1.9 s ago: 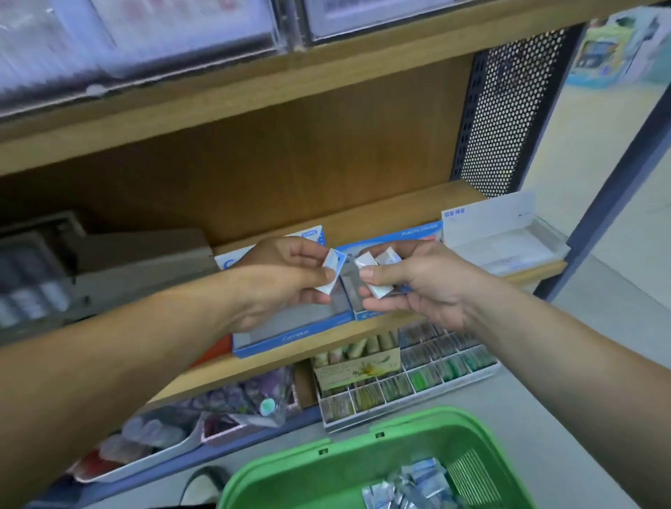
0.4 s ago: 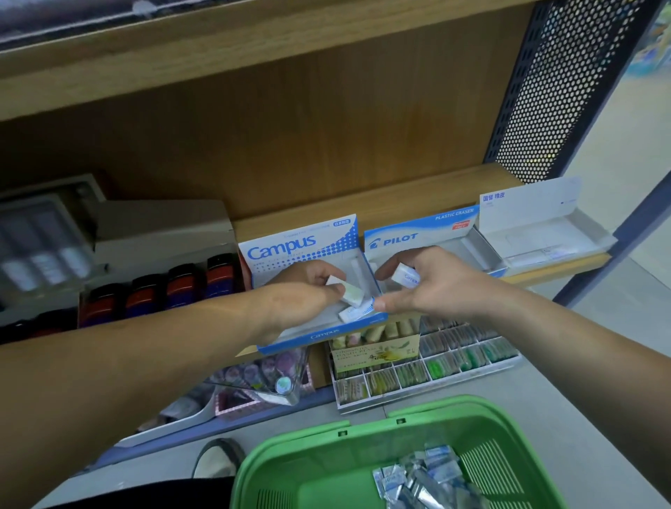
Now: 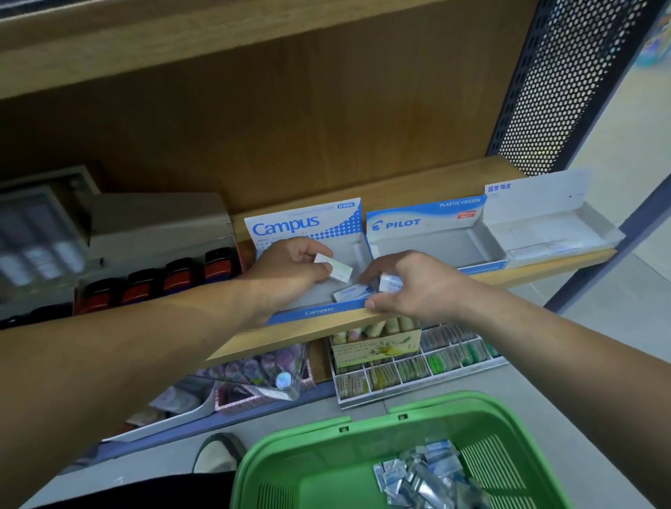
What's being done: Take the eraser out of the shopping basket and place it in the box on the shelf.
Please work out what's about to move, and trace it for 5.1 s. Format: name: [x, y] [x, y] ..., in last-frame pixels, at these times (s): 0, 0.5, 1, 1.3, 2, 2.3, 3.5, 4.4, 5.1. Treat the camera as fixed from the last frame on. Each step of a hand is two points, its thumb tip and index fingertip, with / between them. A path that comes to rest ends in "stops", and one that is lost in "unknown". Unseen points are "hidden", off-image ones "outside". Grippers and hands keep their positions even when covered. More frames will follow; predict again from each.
white wrapped eraser: [333, 269] [367, 258] [320, 268] [291, 263] [301, 274] [369, 269] [587, 225] [591, 235] [597, 247]
blue and white Campus eraser: [390, 282] [435, 261] [344, 267] [306, 295] [314, 305] stops
left hand: [330, 266]/[334, 256] [363, 255]/[359, 248] [321, 253]/[315, 251] [277, 254]/[283, 249] [284, 273]/[290, 260] [356, 270]/[354, 260] [582, 226]/[577, 216] [594, 238]/[580, 229] [592, 234]/[585, 234]
right hand: [363, 301]/[362, 284] [426, 256]/[408, 264] [347, 272]/[350, 263] [309, 295]/[312, 290] [341, 276]/[316, 268] [375, 262]/[370, 250] [617, 246]/[641, 242] [605, 248]/[623, 249] [605, 247]/[620, 251]

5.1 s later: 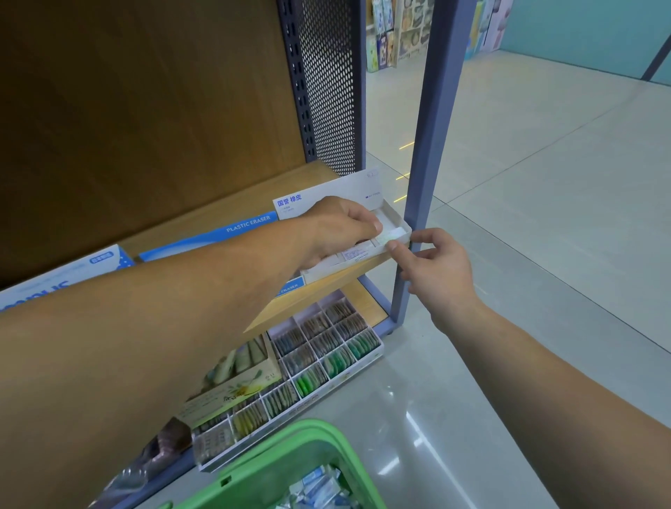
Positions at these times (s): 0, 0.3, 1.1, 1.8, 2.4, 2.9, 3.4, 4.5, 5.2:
blue and white Campus eraser: hidden hidden hidden hidden outside outside outside [65, 494] outside
left hand: [380, 227]/[378, 227] [346, 253]/[344, 239] outside/[291, 498] outside outside outside outside outside outside
right hand: [389, 238]/[407, 237] [367, 292]/[389, 283] outside/[311, 508] outside outside outside outside outside outside

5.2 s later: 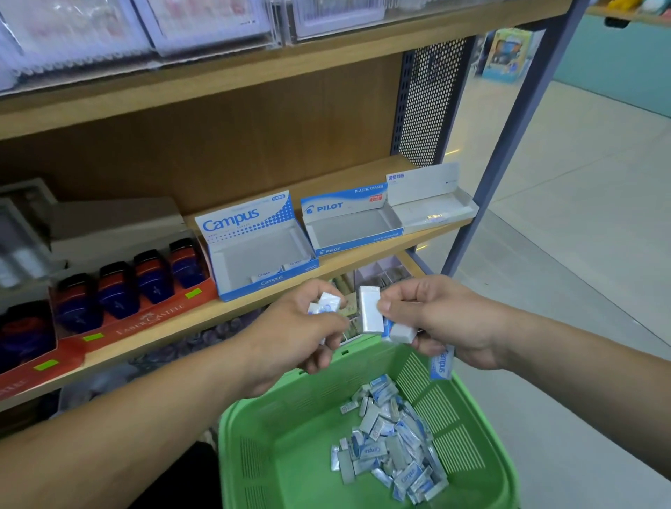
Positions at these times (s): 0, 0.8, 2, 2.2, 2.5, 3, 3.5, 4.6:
white wrapped eraser: [370, 309] [415, 280] [453, 204] stops
blue and white Campus eraser: [328, 303] [378, 254] [441, 192] [437, 188] [443, 195] [403, 205] [284, 246] [240, 284]
small Pilot eraser: [315, 309] [369, 258] hidden hidden hidden hidden hidden hidden
blue and white Campus eraser: [441, 362] [504, 346] hidden hidden [474, 242] [450, 234] hidden hidden
small Pilot eraser: [387, 329] [462, 300] [483, 221] [487, 214] [468, 197] [428, 208] hidden hidden
white wrapped eraser: [403, 333] [478, 314] hidden hidden hidden [434, 215] hidden hidden
left hand: [346, 319]/[346, 308] [412, 265]/[405, 267] [453, 199]/[452, 196] [453, 198]/[447, 191] [448, 202]/[452, 193] [418, 195]/[402, 201] [286, 230]/[272, 222] [248, 273]/[248, 273]
right hand: [377, 309]/[375, 322] [453, 272]/[438, 286] [462, 211]/[471, 214] [465, 203]/[473, 210] [452, 190]/[451, 194] [412, 182]/[411, 192] [300, 252]/[307, 253] [285, 261]/[288, 254]

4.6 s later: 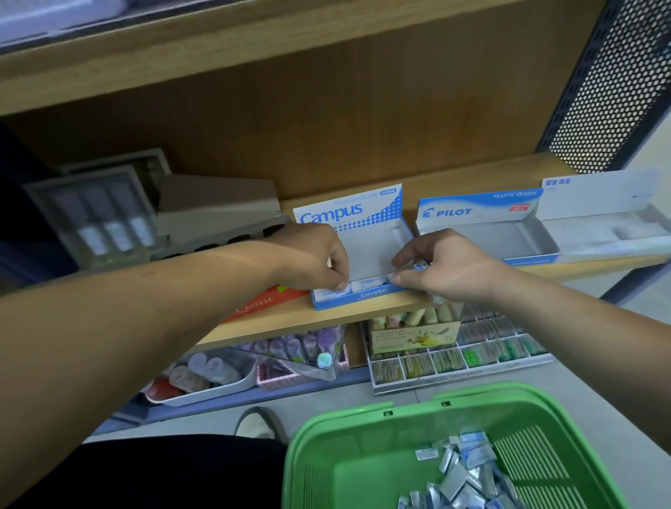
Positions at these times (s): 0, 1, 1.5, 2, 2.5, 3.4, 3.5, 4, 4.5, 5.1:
small Pilot eraser: hidden [365, 251] [444, 240] [537, 241] hidden hidden hidden [543, 251] stops
blue and white Campus eraser: hidden hidden hidden hidden [622, 295] [458, 243] [429, 242] [413, 285] [413, 277] hidden
small Pilot eraser: hidden hidden hidden [591, 269] [587, 249] [494, 239] [482, 236] [435, 256] [452, 247] [509, 234]
white wrapped eraser: hidden hidden hidden [574, 260] [591, 273] [529, 276] [516, 277] [518, 280] [520, 283] [579, 255]
left hand: [345, 281]/[344, 281] [375, 272]/[387, 245] [445, 250]/[445, 236] [531, 238]/[519, 232] [557, 266]/[565, 242] [449, 244]/[442, 233] [427, 242]/[417, 231] [415, 272]/[407, 271] [455, 254]/[445, 242] [508, 242]/[503, 230]
right hand: [390, 275]/[394, 266] [400, 263]/[406, 271] [518, 234]/[520, 259] [555, 261]/[561, 240] [583, 207]/[555, 221] [489, 257]/[480, 239] [474, 255]/[469, 245] [432, 266]/[444, 260] [469, 253]/[459, 247] [567, 260]/[565, 245]

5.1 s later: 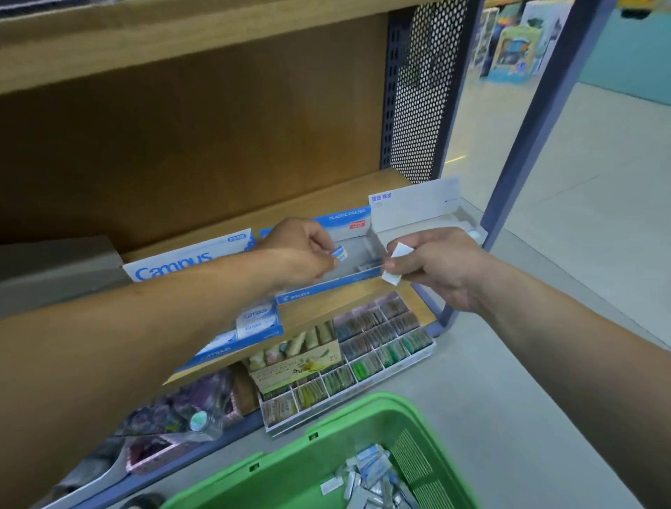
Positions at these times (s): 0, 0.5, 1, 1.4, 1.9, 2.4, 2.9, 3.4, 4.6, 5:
small Pilot eraser: [339, 254] [348, 267] [340, 273] stops
white wrapped eraser: [397, 263] [400, 254] [377, 259] [403, 229] [428, 235] [425, 238] [429, 235] [436, 236] [424, 239] [424, 239]
left hand: [340, 261]/[335, 250] [343, 268]/[344, 263] [335, 255]/[340, 250] [403, 238]/[392, 227] [416, 226]/[419, 226] [417, 231]/[418, 233] [421, 233]/[425, 230] [430, 229]/[445, 224] outside/[332, 488] outside/[361, 492]
right hand: [386, 270]/[388, 255] [397, 269]/[386, 238] [380, 262]/[383, 252] [448, 221]/[449, 234] [461, 241]/[483, 229] [454, 240]/[496, 228] [456, 240]/[492, 233] [455, 242]/[493, 235] outside/[363, 472] outside/[355, 457]

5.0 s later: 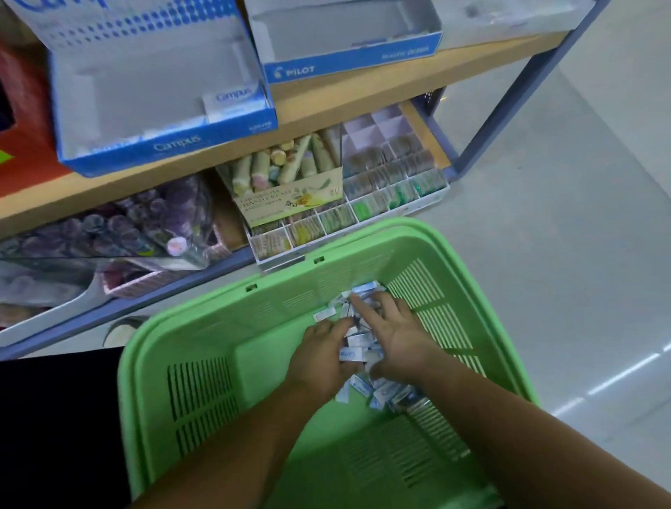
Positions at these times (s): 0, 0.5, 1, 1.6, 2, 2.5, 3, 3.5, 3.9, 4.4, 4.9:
handful of wrapped erasers: hidden [318, 338] [331, 335] [314, 303] [226, 261] [225, 111] [239, 49] outside outside [110, 29] [137, 66]
blue and white Campus eraser: hidden hidden hidden [406, 346] [337, 292] [320, 127] [323, 26] outside [96, 46] [165, 83] [172, 102]
small bunch of wrapped erasers: hidden hidden [383, 332] [405, 296] [370, 157] [445, 134] [401, 130] [301, 99] [275, 12] [286, 79] [279, 106]
left hand: [363, 364]/[354, 319] [332, 344]/[322, 330] [349, 360]/[343, 338] [341, 352]/[341, 309] [314, 330]/[293, 276] [302, 178]/[277, 123] [316, 101]/[294, 60] [149, 18]/outside [84, 31]/outside [142, 79]/[135, 43] [162, 114]/[168, 68]
right hand: [366, 370]/[353, 290] [365, 364]/[351, 295] [373, 348]/[379, 325] [383, 325]/[352, 284] [285, 222]/[307, 140] [408, 94]/[392, 39] [291, 47]/[312, 71] [185, 7]/[209, 22] [193, 34]/[228, 23] [217, 86]/[230, 74] [216, 94]/[216, 64]

